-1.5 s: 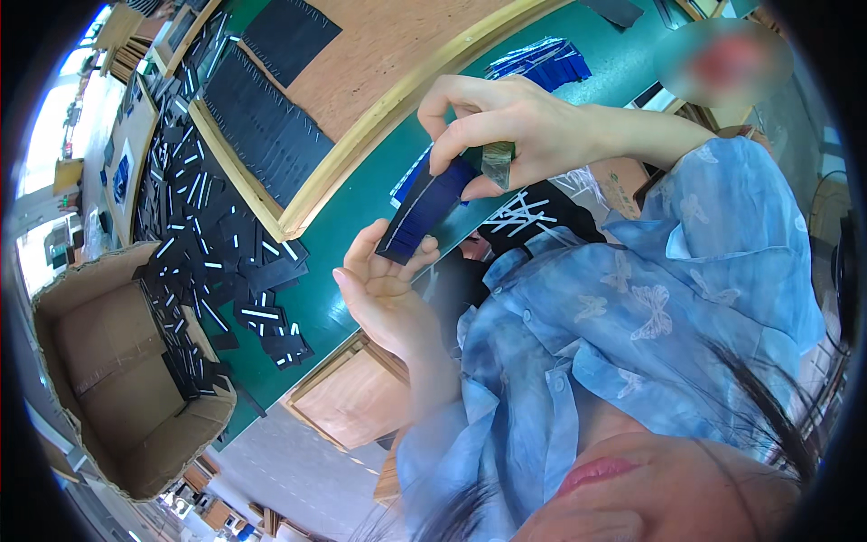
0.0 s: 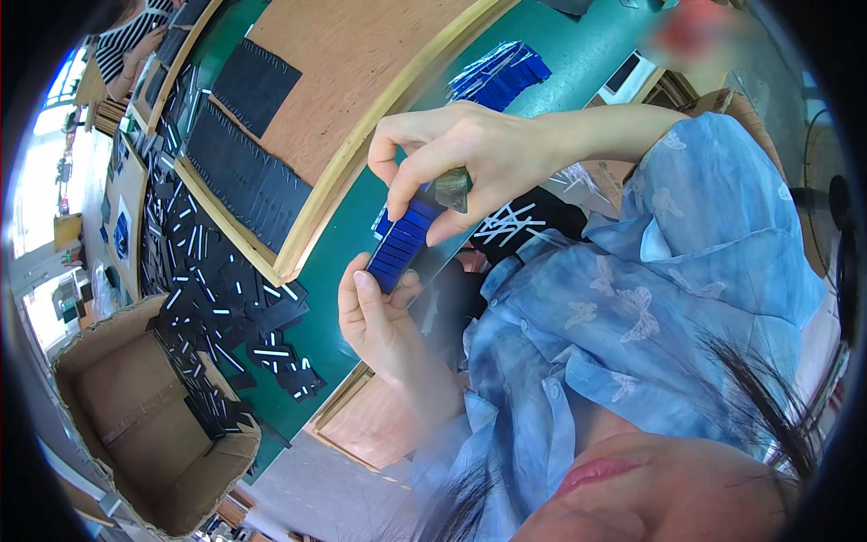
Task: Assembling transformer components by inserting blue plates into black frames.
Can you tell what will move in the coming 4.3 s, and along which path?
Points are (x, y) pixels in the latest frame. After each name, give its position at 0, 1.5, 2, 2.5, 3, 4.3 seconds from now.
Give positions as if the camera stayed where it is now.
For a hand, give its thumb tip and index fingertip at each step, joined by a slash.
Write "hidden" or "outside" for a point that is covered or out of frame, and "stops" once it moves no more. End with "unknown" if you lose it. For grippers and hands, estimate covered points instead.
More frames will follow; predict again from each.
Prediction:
small metal blade tool: (452, 188) (416, 201) (287, 80) (284, 78) (341, 158) (430, 194)
blue segmented plate: (402, 245) (386, 252) hidden hidden hidden hidden
black rectangular frame: (389, 240) (375, 249) (275, 97) (269, 104) hidden hidden
black rectangular frame: hidden hidden hidden hidden (282, 317) (349, 261)
white backing strip: hidden hidden hidden hidden (262, 285) (446, 330)
left hand: (351, 274)/(363, 253) (344, 271)/(382, 240) (347, 267)/(361, 237) (291, 338)/(263, 318) (299, 346)/(289, 347) (311, 320)/(309, 294)
right hand: (442, 234)/(411, 215) (407, 283)/(352, 248) (293, 97)/(276, 86) (289, 101)/(276, 89) (328, 195)/(324, 186) (470, 295)/(456, 283)

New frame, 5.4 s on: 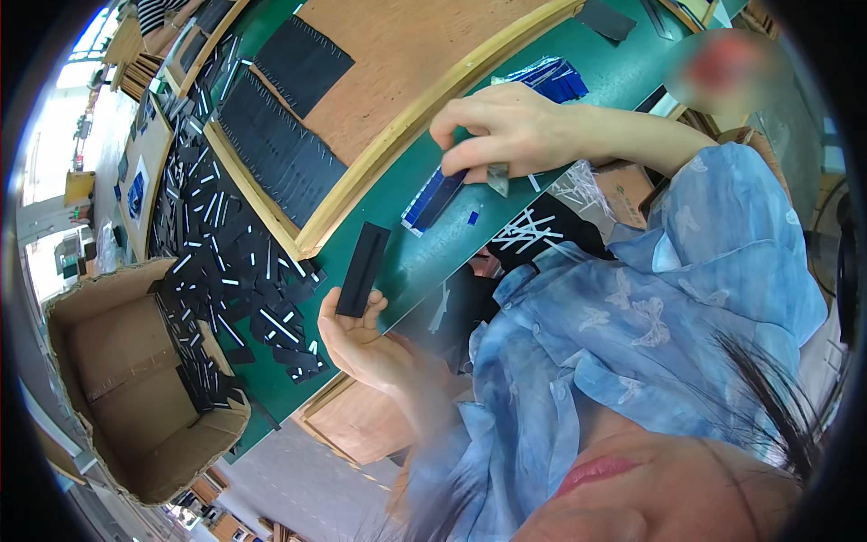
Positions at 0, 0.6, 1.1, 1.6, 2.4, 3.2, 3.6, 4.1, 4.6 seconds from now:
small metal blade tool: (497, 178) (507, 186) (503, 191) (494, 187) (487, 196) (491, 208) (495, 202) stops
blue segmented plate: (440, 198) (440, 230) (438, 233) (435, 236) (431, 241) stops
black rectangular frame: (363, 270) (419, 230) (416, 233) stops
left hand: (322, 322)/(336, 287) (343, 288)/(391, 241) (342, 293)/(391, 242) (385, 264)/(393, 245) unknown
right hand: (480, 169)/(461, 165) (482, 211)/(465, 194) (478, 214)/(460, 197) (480, 224)/(456, 201) (475, 236)/(450, 211) (477, 243)/(453, 218) (483, 244)/(455, 213) (484, 242)/(453, 209) (485, 234)/(460, 204)

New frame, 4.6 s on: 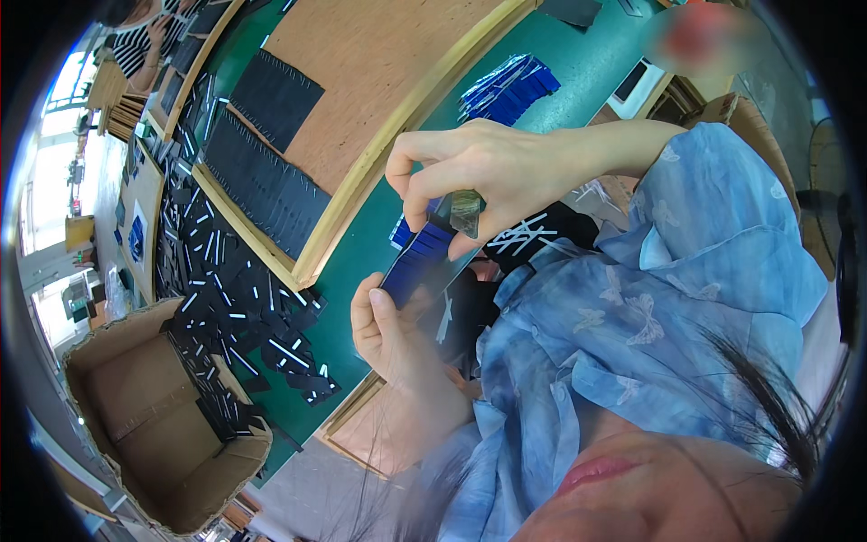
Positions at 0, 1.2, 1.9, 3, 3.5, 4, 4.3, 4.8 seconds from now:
small metal blade tool: (466, 211) (445, 185) hidden (451, 207) (309, 97) (307, 96) (311, 80) (368, 251)
blue segmented plate: (416, 266) (428, 261) (418, 234) (420, 250) hidden hidden hidden hidden
black rectangular frame: (401, 260) (409, 260) (412, 237) (410, 245) (299, 122) (293, 122) (299, 110) hidden
black rectangular frame: hidden hidden hidden hidden hidden hidden (288, 355) (294, 322)
left hand: (367, 293)/(378, 273) (377, 286)/(381, 268) (396, 280)/(386, 262) (370, 255)/(387, 232) (378, 274)/(384, 248) (394, 285)/(382, 265) (312, 353)/(293, 359) (328, 338)/(319, 338)
right hand: (464, 250)/(434, 224) (436, 244)/(433, 231) (426, 273)/(414, 237) (435, 277)/(391, 253) (321, 114)/(302, 104) (312, 110)/(296, 100) (316, 104)/(300, 87) (360, 257)/(346, 251)

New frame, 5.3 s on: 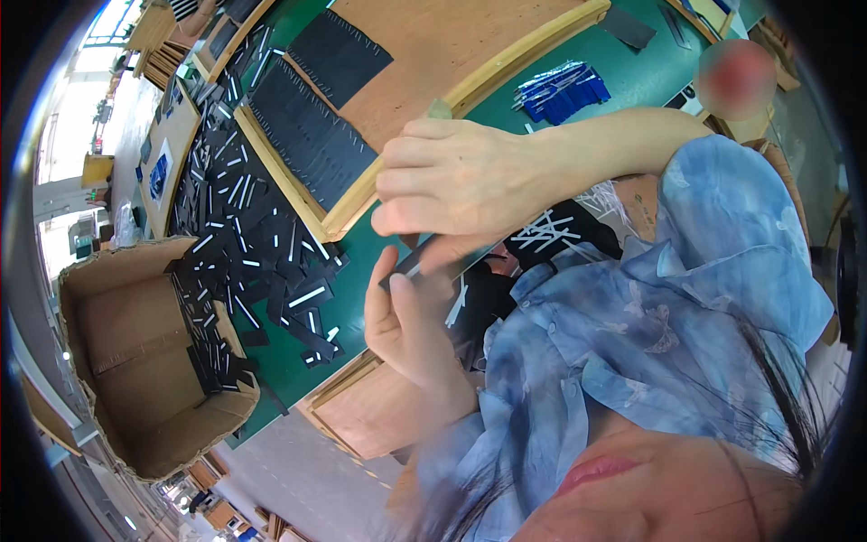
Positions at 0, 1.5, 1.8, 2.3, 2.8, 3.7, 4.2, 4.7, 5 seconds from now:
small metal blade tool: (439, 111) (522, 163) (529, 190) (528, 181) (525, 182) (518, 189) (509, 204) stops
blue segmented plate: hidden (471, 186) (463, 228) (463, 223) (462, 227) (455, 232) (450, 232) (444, 238) (445, 239)
black rectangular frame: (413, 259) (390, 252) (437, 229) (442, 222) (445, 222) (442, 224) (439, 225) (433, 229) (434, 230)
left hand: (395, 278)/(398, 251) (349, 299)/(362, 265) (362, 278)/(399, 235) (369, 274)/(417, 229) (391, 259)/(425, 229) (404, 251)/(418, 231) (398, 250)/(412, 231) (393, 253)/(407, 234) (391, 253)/(406, 233)
right hand: (425, 250)/(397, 222) (505, 164)/(485, 151) (503, 193)/(487, 186) (505, 202)/(485, 183) (504, 203)/(486, 185) (505, 219)/(485, 196) (504, 217)/(485, 196) (498, 227)/(476, 203) (495, 233)/(475, 206)

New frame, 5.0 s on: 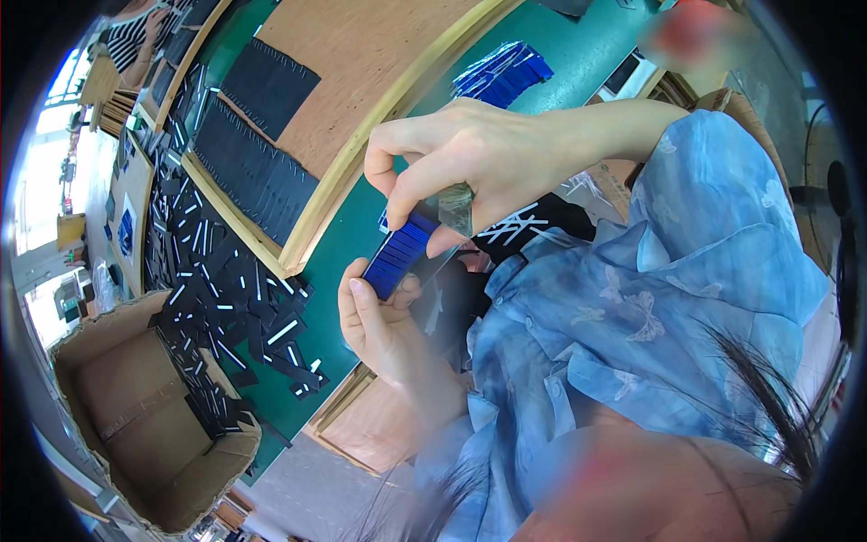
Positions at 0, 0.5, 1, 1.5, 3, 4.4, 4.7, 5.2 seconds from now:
small metal blade tool: (455, 209) (431, 161) (430, 161) (399, 190) (354, 133) (485, 198) (454, 143) (482, 193)
blue segmented plate: (398, 257) (409, 257) (409, 246) (329, 237) hidden hidden hidden hidden
black rectangular frame: (383, 252) (394, 250) (395, 242) (325, 235) hidden hidden hidden hidden
blue segmented plate: hidden hidden hidden hidden (408, 194) (408, 194) (414, 193) (422, 247)
black rectangular frame: hidden hidden hidden hidden (282, 380) (343, 285) (347, 280) (374, 249)
left hand: (347, 282)/(361, 257) (353, 293)/(363, 267) (348, 280)/(349, 266) (317, 277)/(365, 219) (282, 375)/(278, 379) (314, 325)/(310, 303) (317, 325)/(318, 300) (314, 317)/(345, 266)
right hand: (445, 245)/(418, 222) (426, 235)/(397, 196) (423, 224)/(435, 190) (386, 234)/(343, 204) (339, 177)/(321, 167) (478, 217)/(463, 207) (451, 169)/(428, 157) (459, 193)/(433, 197)

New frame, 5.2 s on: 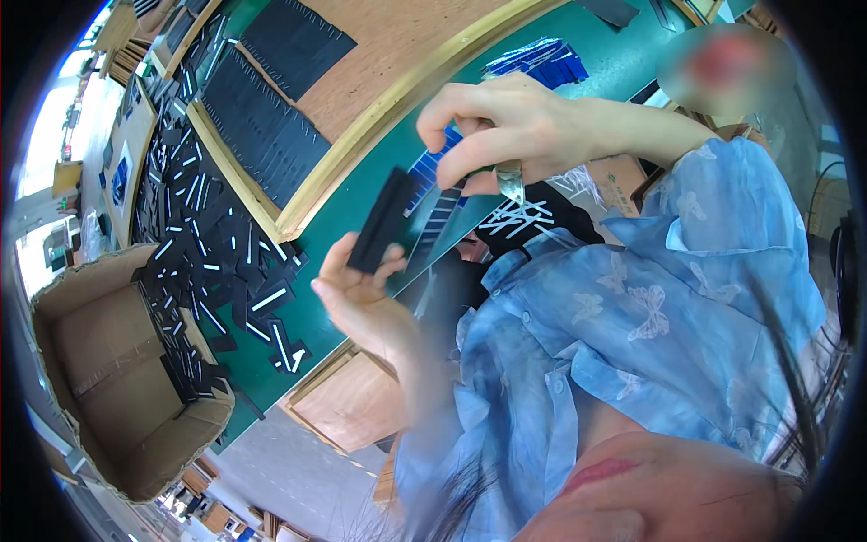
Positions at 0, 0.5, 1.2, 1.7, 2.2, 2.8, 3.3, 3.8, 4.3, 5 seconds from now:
small metal blade tool: (509, 179) (500, 156) (494, 158) (487, 176) (479, 173) (458, 128) (451, 156) (337, 49) (343, 30) (347, 220)
blue segmented plate: (436, 225) (427, 211) (424, 216) (416, 220) (410, 223) (421, 222) (399, 210) hidden hidden hidden
black rectangular frame: (382, 221) (403, 213) (404, 213) (401, 213) (395, 216) (406, 215) (387, 205) (315, 74) (319, 60) hidden
black rectangular frame: hidden hidden hidden hidden hidden hidden hidden hidden (246, 241) (310, 274)
left hand: (307, 285)/(347, 234) (318, 281)/(376, 219) (359, 252)/(380, 222) (354, 246)/(370, 223) (348, 250)/(365, 227) (367, 252)/(375, 230) (346, 235)/(387, 192) (375, 228)/(377, 204) (263, 252)/(245, 252) (338, 280)/(313, 260)
right hand: (482, 175)/(459, 173) (475, 184)/(448, 164) (471, 193)/(444, 172) (468, 203)/(445, 180) (465, 207)/(438, 180) (434, 187)/(452, 149) (414, 227)/(363, 192) (341, 65)/(326, 51) (341, 64)/(324, 43) (341, 290)/(297, 255)

